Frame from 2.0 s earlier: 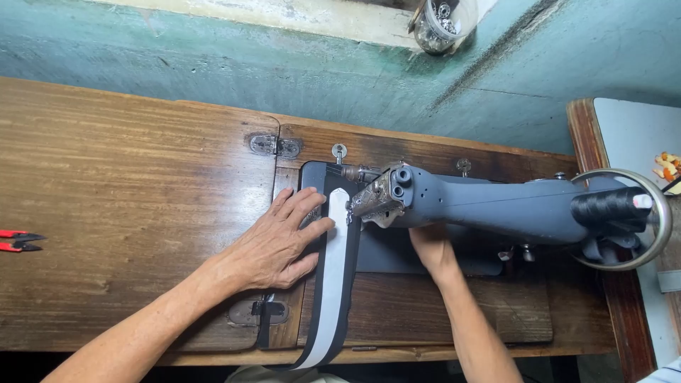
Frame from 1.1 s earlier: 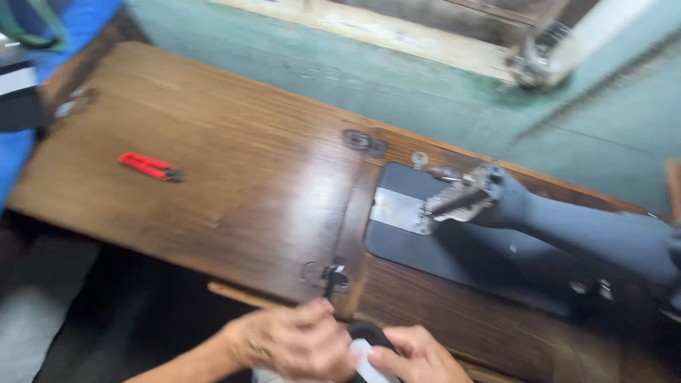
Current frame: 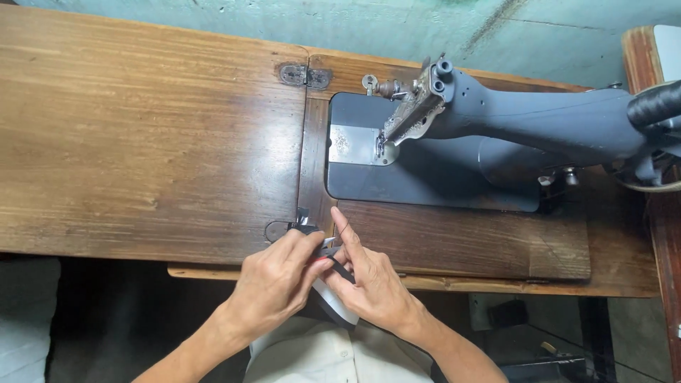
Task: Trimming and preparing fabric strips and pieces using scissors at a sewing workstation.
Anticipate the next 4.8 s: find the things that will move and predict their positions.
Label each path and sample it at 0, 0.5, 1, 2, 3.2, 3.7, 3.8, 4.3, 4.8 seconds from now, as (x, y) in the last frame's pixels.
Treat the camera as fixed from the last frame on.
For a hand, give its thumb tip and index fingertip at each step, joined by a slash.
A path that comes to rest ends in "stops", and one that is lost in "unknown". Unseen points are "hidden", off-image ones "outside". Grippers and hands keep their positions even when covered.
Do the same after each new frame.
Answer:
black fabric strip with white interfacing: (338, 303) (296, 281) (220, 177) (244, 184) (231, 163) (239, 183) (240, 184) (237, 189) (233, 190)
red thread snips: (322, 250) (149, 179) (113, 163) stops
left hand: (326, 258)/(323, 238) (175, 193)/(137, 163) (212, 303)/(226, 307) (228, 354)/(223, 378) unknown
right hand: (324, 273)/(336, 209) (294, 244)/(310, 174) (209, 237)/(188, 185) (236, 330)/(228, 323) (224, 321)/(212, 331) (222, 322)/(219, 315) (223, 321)/(218, 316) (227, 324)/(225, 316) (226, 332)/(222, 324)

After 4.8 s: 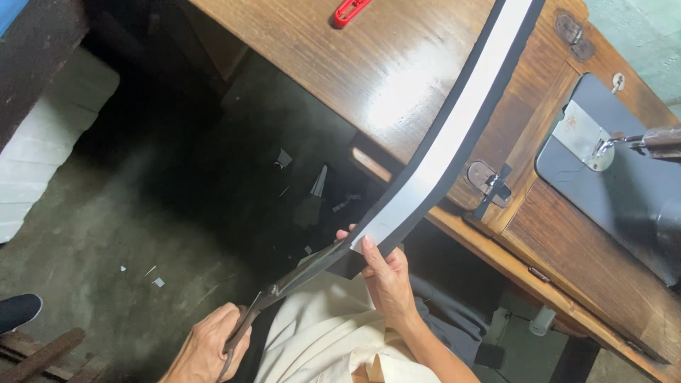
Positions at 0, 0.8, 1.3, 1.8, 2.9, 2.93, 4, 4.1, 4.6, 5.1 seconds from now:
black fabric strip with white interfacing: (468, 106) (466, 118) (458, 126) (454, 128) (437, 132) (436, 131) (408, 167) (413, 162) (397, 195) (389, 210)
large metal tailor's scissors: (272, 292) (278, 291) (277, 289) (280, 285) (271, 277) (271, 276) (261, 272) (259, 267) (275, 285) (278, 280)
left hand: (249, 328)/(242, 335) (252, 328)/(235, 343) (254, 327)/(241, 339) (257, 323)/(239, 338) (251, 316)/(237, 330) (251, 315)/(235, 329) (247, 315)/(239, 324) (243, 308)/(233, 318) (254, 319)/(236, 333) (259, 317)/(236, 330)
right hand: (364, 240)/(351, 230) (379, 240)/(364, 231) (388, 233)/(372, 219) (389, 229)/(371, 211) (379, 222)/(362, 202) (377, 223)/(360, 203) (396, 196)/(371, 181) (393, 196)/(368, 181) (375, 226)/(362, 215) (375, 226)/(364, 210)

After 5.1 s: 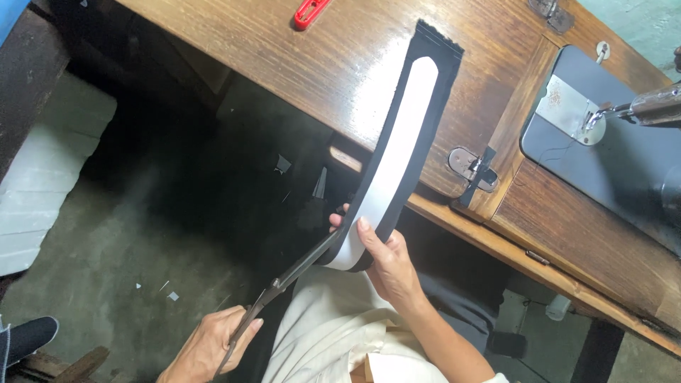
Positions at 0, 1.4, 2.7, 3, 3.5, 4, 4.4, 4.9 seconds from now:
black fabric strip with white interfacing: (372, 207) (365, 250) (380, 252) (376, 254) (376, 254) (376, 251) (371, 252) (370, 254)
large metal tailor's scissors: (276, 286) (285, 285) (288, 283) (292, 283) (296, 285) stops
left hand: (259, 324)/(238, 338) (267, 322)/(242, 337) (279, 321)/(271, 329) (283, 321)/(275, 329) (283, 322)/(254, 340) (294, 322)/(287, 322) (292, 321)/(280, 333) (289, 326)/(283, 329)
right hand: (358, 225)/(349, 209) (376, 232)/(364, 215) (387, 241)/(382, 222) (382, 246)/(379, 226) (386, 241)/(377, 226) (391, 242)/(385, 221) (386, 242)/(378, 224) (390, 237)/(378, 229)

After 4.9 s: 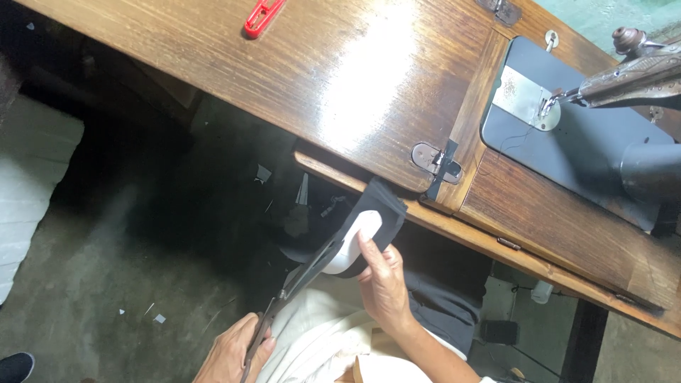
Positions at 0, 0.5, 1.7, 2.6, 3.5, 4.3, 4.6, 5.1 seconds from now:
black fabric strip with white interfacing: (346, 255) (337, 259) (347, 271) (342, 277) (373, 277) (360, 257) stops
large metal tailor's scissors: (283, 295) (287, 288) (284, 300) (295, 288) (296, 305) (290, 293) (293, 291) (296, 292)
left hand: (273, 337)/(268, 341) (279, 324)/(270, 336) (279, 343)/(275, 342) (294, 325)/(292, 335) (285, 340)/(270, 355) (276, 332)/(269, 343) (288, 329)/(281, 339) (290, 328)/(276, 351)
right hand: (363, 237)/(352, 230) (350, 250)/(341, 235) (336, 250)/(337, 232) (335, 257)/(334, 248) (360, 271)/(361, 272) (365, 241)/(359, 223) stops

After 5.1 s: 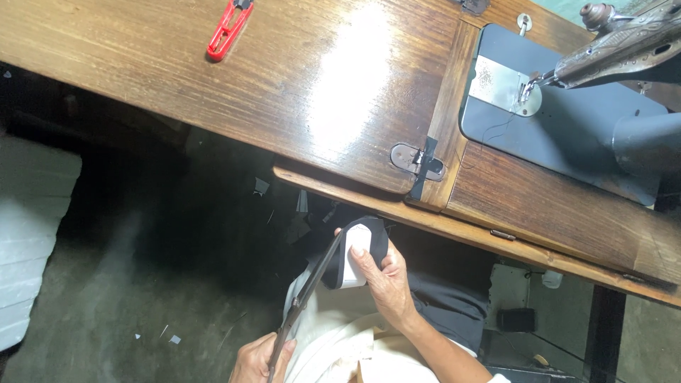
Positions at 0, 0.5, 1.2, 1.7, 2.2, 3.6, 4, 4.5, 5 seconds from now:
black fabric strip with white interfacing: (352, 266) (316, 299) (474, 172) (496, 147) (478, 142) (476, 148) (479, 144) (491, 142) (496, 149)
large metal tailor's scissors: (298, 304) (287, 236) (276, 224) (303, 225) (278, 316) (301, 276) (302, 282) (304, 294) (300, 309)
left hand: (295, 341)/(282, 365) (301, 292)/(303, 292) (336, 266)/(335, 287) (329, 276)/(336, 286) (280, 355)/(279, 359) (304, 313)/(307, 320) (306, 319)/(305, 328) (299, 331)/(287, 350) (294, 346)/(285, 363)
right hand: (355, 249)/(351, 231) (305, 315)/(293, 248) (491, 116)/(531, 107) (371, 238)/(383, 271) (351, 208)/(323, 206) (346, 211)/(321, 210) (350, 215)/(328, 221) (371, 226)/(356, 229) (385, 244)/(368, 259)

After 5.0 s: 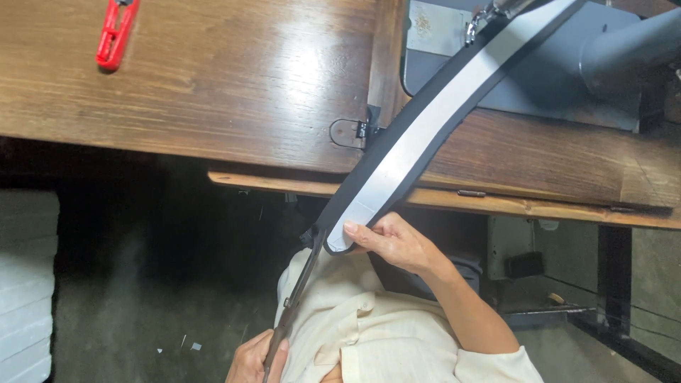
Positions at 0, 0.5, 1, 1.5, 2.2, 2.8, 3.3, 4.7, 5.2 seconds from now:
black fabric strip with white interfacing: (447, 103) (453, 111) (452, 116) (452, 125) (456, 118) (442, 122) (457, 128) (486, 152) (498, 138)
large metal tailor's scissors: (291, 303) (296, 298) (296, 305) (286, 310) (300, 286) (294, 294) (288, 295) (317, 278) (343, 259)
left hand: (289, 341)/(284, 358) (289, 336)/(283, 352) (287, 342)/(271, 364) (276, 349)/(270, 355) (293, 323)/(284, 337) (289, 329)/(281, 348) (282, 329)/(277, 331) (291, 305)/(288, 306) (316, 287)/(306, 273)
right hand: (347, 228)/(337, 246) (357, 234)/(343, 248) (362, 234)/(345, 241) (364, 236)/(349, 256) (356, 243)/(341, 239) (344, 238)/(325, 253) (378, 220)/(355, 221) (432, 278)/(424, 260) (481, 284)/(466, 262)

